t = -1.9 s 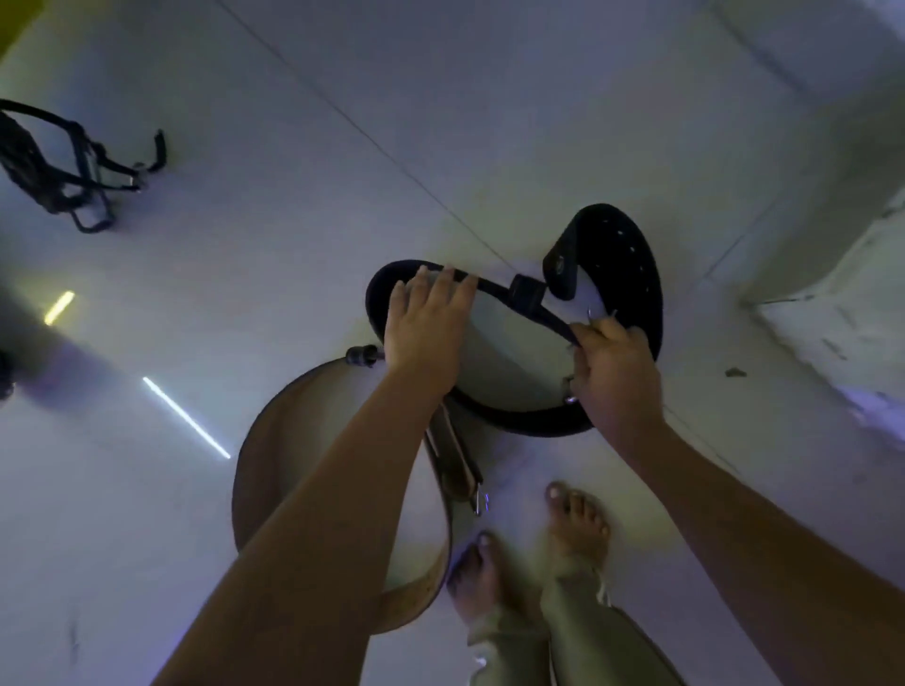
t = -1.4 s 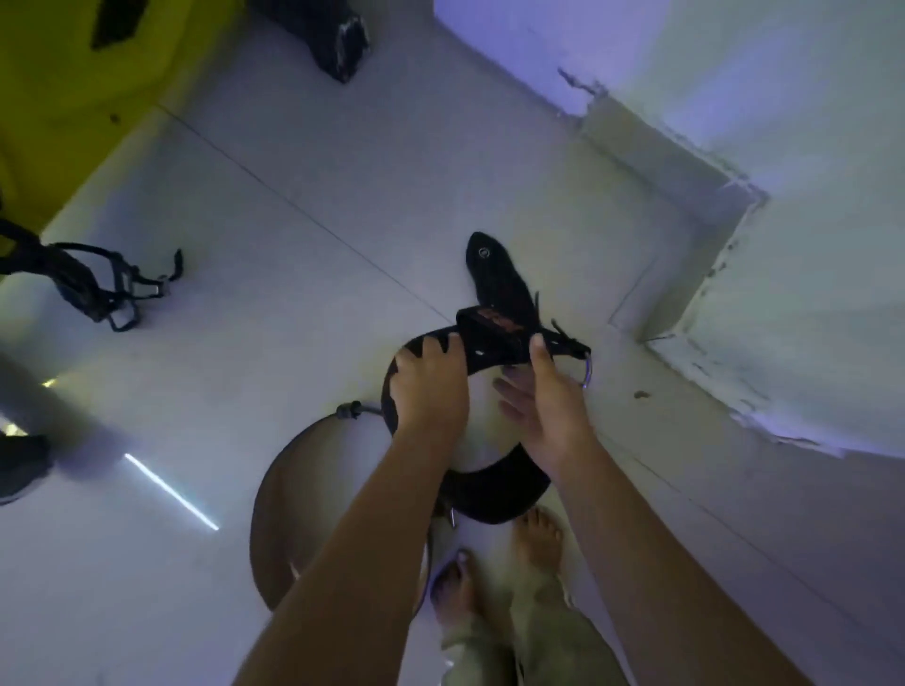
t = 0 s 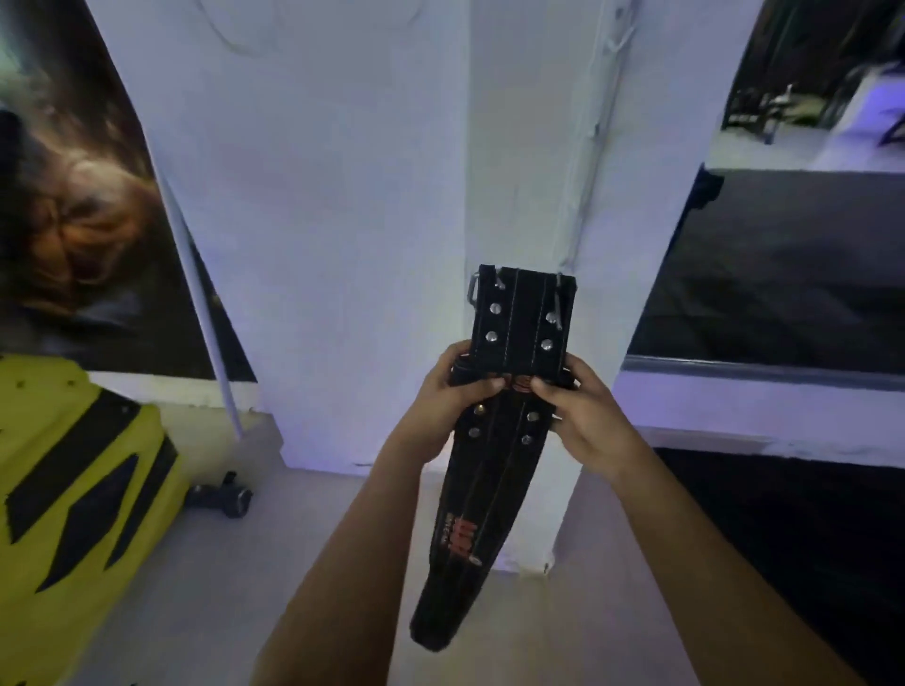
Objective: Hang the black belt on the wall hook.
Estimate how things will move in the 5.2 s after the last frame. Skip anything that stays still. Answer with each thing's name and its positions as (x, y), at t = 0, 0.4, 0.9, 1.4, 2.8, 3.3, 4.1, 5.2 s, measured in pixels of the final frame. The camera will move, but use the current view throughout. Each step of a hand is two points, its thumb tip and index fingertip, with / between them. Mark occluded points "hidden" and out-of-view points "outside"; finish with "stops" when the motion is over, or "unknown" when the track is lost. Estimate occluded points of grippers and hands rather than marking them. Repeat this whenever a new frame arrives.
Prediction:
black USI weightlifting belt: (491, 460) (632, 356) (711, 232) (704, 183) (704, 230) (718, 267) (724, 231) (767, 199)
left hand: (501, 392)/(496, 354) (655, 218)/(651, 154) outside outside outside (786, 35)/outside outside (757, 156)/(772, 117)
right hand: (528, 387)/(530, 355) (702, 162)/(690, 144) outside (769, 103)/(768, 45) (770, 187)/(764, 145) outside outside outside

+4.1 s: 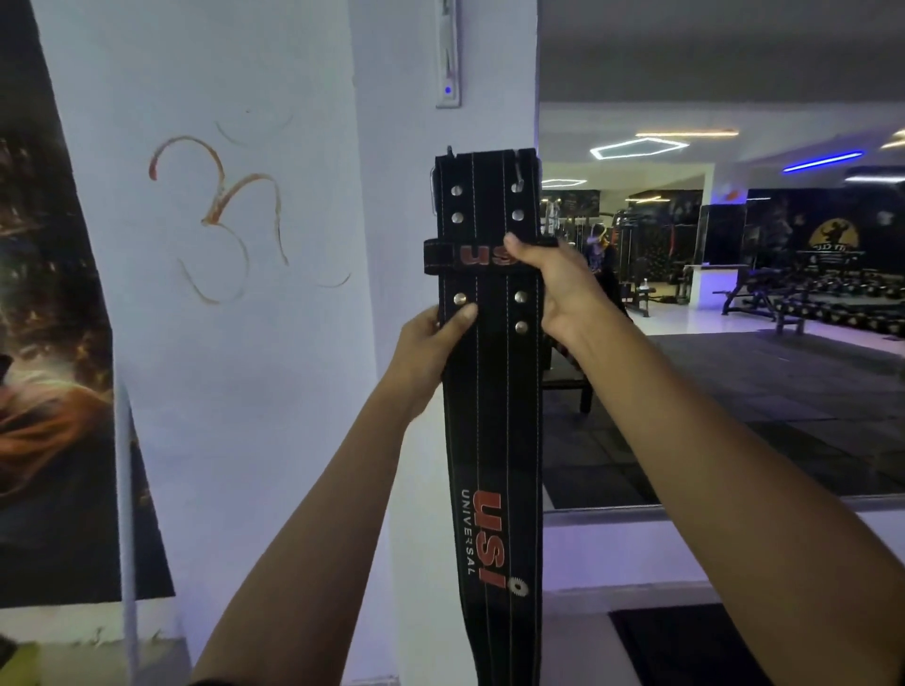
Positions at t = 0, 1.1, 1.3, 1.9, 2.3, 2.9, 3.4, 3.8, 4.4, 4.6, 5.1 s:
black USI weightlifting belt: (493, 424) (506, 404) (507, 416) (496, 437) (489, 464) (477, 454) (488, 379) (474, 305) (462, 283) (458, 291) (457, 322)
left hand: (475, 311)/(480, 309) (492, 389)/(499, 369) (489, 411)/(497, 391) (469, 248)/(467, 253) (477, 314)/(475, 255) (417, 213)/(445, 228) (411, 125)/(425, 132) (427, 70)/(436, 79) (414, 75)/(425, 87) (419, 83)/(419, 89) (422, 159)/(415, 169)
right hand: (498, 242)/(505, 241) (518, 241)/(518, 227) (518, 257)/(518, 242) (508, 426)/(499, 379) (546, 220)/(513, 268) (516, 209)/(481, 230) (499, 117)/(485, 125) (498, 68)/(491, 80) (480, 71)/(477, 77) (479, 83)/(480, 88) (465, 153)/(473, 168)

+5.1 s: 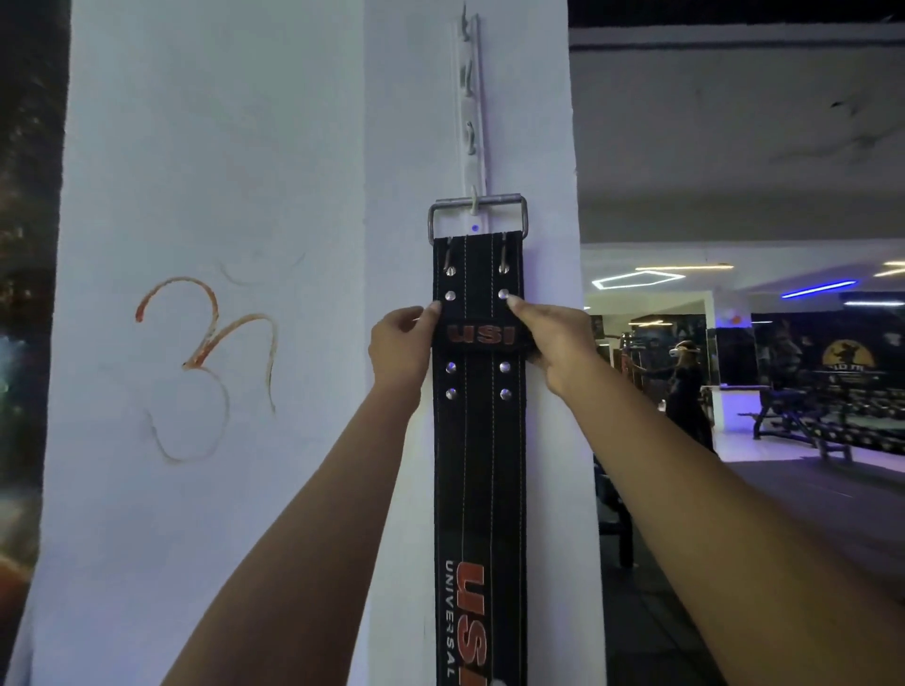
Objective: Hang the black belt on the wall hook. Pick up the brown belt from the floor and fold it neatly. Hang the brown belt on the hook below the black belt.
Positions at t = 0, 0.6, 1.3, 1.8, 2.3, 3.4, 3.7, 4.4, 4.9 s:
black USI weightlifting belt: (481, 488) (473, 649) stops
left hand: (443, 304)/(433, 315) outside unknown
right hand: (499, 296)/(509, 314) outside unknown

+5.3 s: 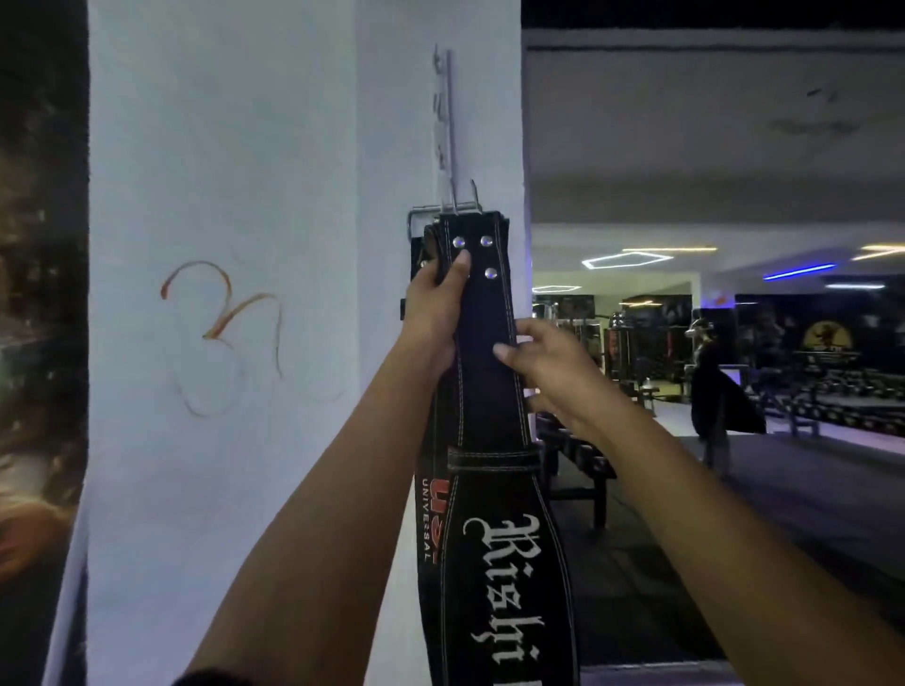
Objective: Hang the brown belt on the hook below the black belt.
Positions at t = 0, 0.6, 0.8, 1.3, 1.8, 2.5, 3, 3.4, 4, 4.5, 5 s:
brown-lined Rishi Fitness belt: (503, 580) (484, 582) (490, 592) (467, 626) outside outside (481, 683) outside outside outside outside
left hand: (469, 255)/(477, 258) (475, 309)/(478, 298) (482, 343)/(489, 329) (487, 337)/(490, 315) (482, 405)/(485, 366) (480, 414)/(487, 391) (481, 473)/(495, 458) (488, 540)/(505, 523) (474, 367)/(491, 367) (498, 402)/(496, 363) (465, 343)/(481, 351)
right hand: (491, 344)/(490, 334) (499, 362)/(498, 351) (501, 346)/(496, 334) (495, 478)/(495, 428) (495, 357)/(478, 366) (475, 359)/(467, 356) (499, 357)/(493, 348) (495, 398)/(498, 376) (483, 458)/(477, 427) (518, 353)/(487, 381) (510, 336)/(495, 332)

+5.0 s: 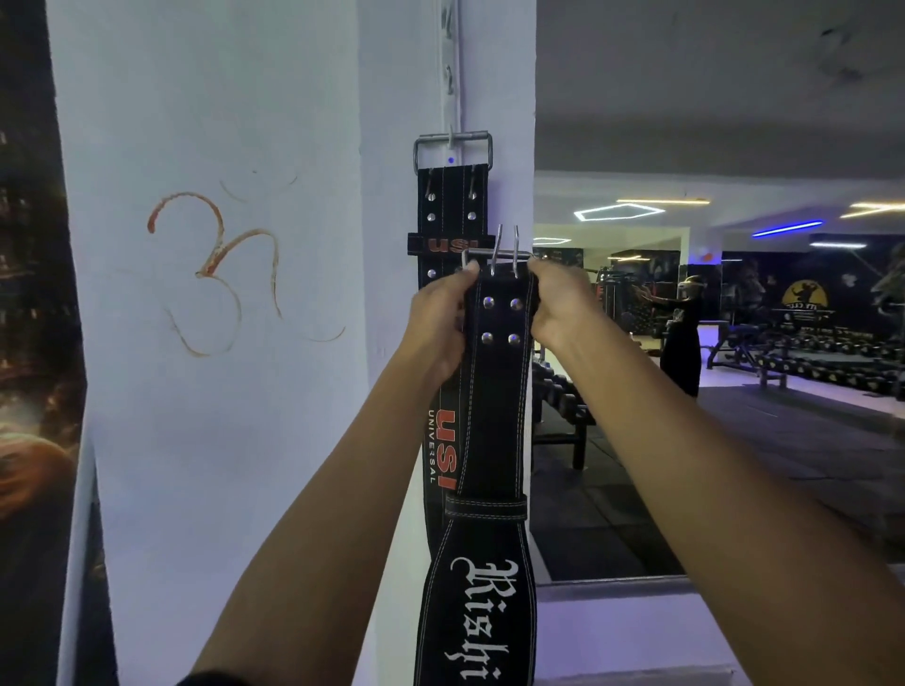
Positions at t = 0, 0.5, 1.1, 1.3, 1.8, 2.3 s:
brown-lined Rishi Fitness belt: (481, 601) (497, 575) (439, 443) (441, 395) (468, 312) (459, 322)
left hand: (482, 271)/(498, 279) (467, 249)/(474, 259) (429, 139)/(443, 142) (428, 98)/(441, 103) (430, 60)/(432, 65) (432, 79)/(436, 94)
right hand: (524, 268)/(509, 264) (515, 246)/(499, 251) (483, 145)/(469, 153) (478, 107)/(481, 129) (471, 74)/(474, 81) (473, 83)/(472, 97)

